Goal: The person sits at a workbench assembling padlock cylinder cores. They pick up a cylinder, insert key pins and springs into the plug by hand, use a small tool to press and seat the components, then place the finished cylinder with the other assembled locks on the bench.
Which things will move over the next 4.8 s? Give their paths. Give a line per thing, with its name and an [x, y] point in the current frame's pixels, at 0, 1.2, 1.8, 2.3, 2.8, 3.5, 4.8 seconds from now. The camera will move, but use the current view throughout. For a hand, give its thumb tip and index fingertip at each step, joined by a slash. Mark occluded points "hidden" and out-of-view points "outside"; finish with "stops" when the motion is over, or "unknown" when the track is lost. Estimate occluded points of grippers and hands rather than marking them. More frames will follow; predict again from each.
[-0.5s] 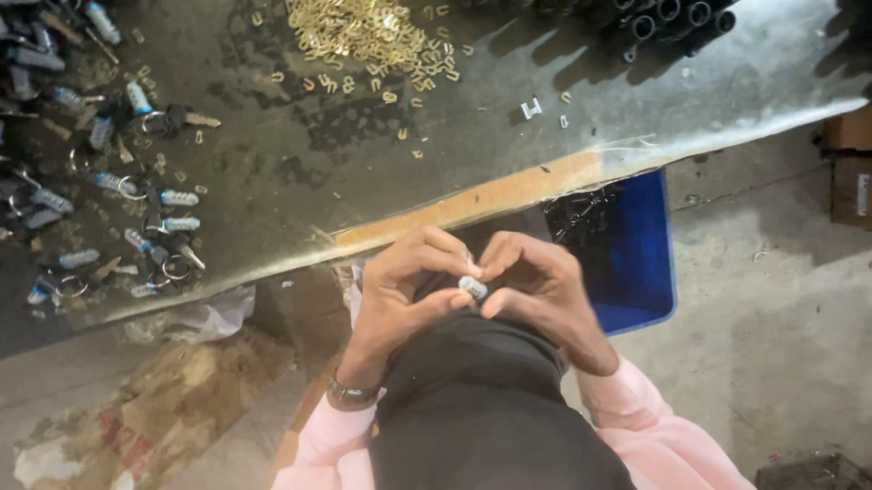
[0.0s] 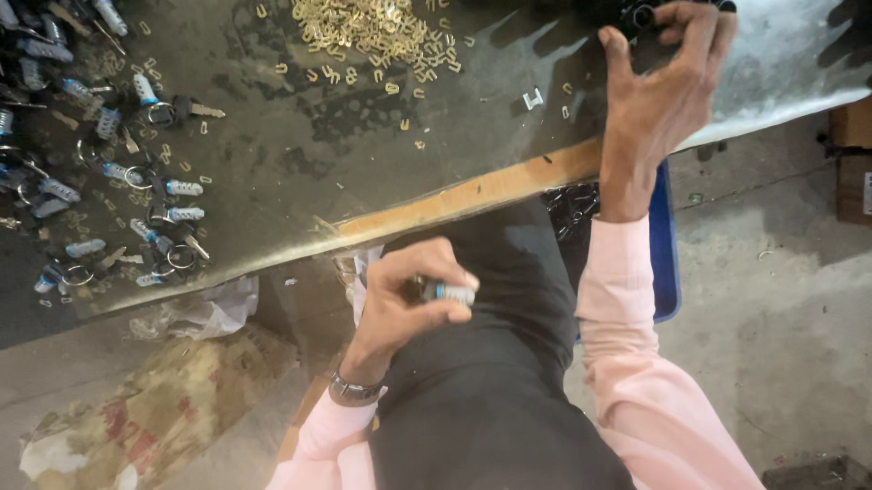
silver and blue lock cylinder with keys: [451, 293] [476, 264] hidden hidden hidden hidden hidden
black tubular lock housing: [643, 18] [492, 258] hidden hidden hidden hidden hidden
silver and blue lock cylinder with keys: [183, 188] [183, 188] [183, 188] [190, 194] [214, 183] [494, 227] [467, 242]
left hand: [469, 312]/[468, 281] [453, 277]/[450, 265] [208, 225]/[211, 196] [186, 212]/[190, 178] [252, 183]/[234, 176] [439, 248]/[404, 182] [443, 242]/[434, 234]
right hand: [598, 27]/[664, 27] [505, 235]/[505, 248] [600, 223]/[616, 216] [441, 265]/[449, 242] [423, 267]/[434, 229] [500, 238]/[480, 209] [480, 253]/[478, 246]

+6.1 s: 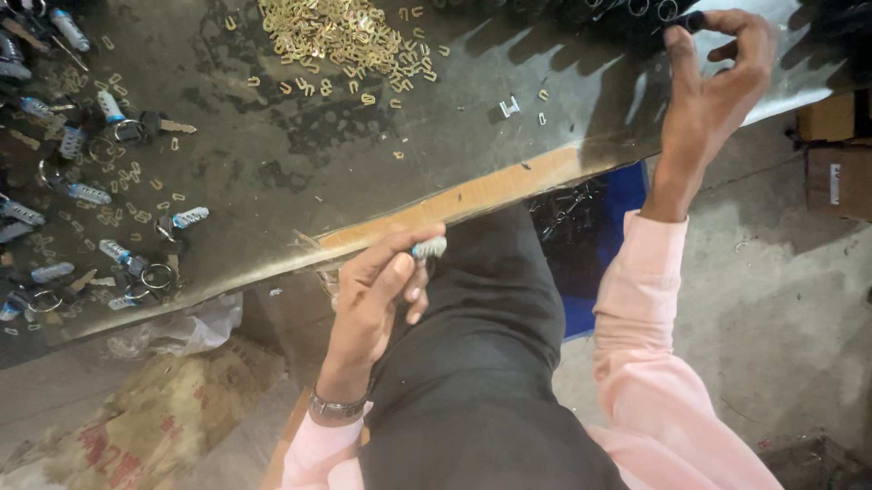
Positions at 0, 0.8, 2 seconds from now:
silver and blue lock cylinder with keys: [426, 249] [463, 264] [477, 273]
black tubular lock housing: [688, 24] [482, 263] [478, 268]
left hand: [412, 267]/[430, 241] [448, 271]/[444, 263] [467, 281]/[462, 281]
right hand: [673, 33]/[707, 26] [523, 238]/[500, 252] [520, 237]/[505, 265]

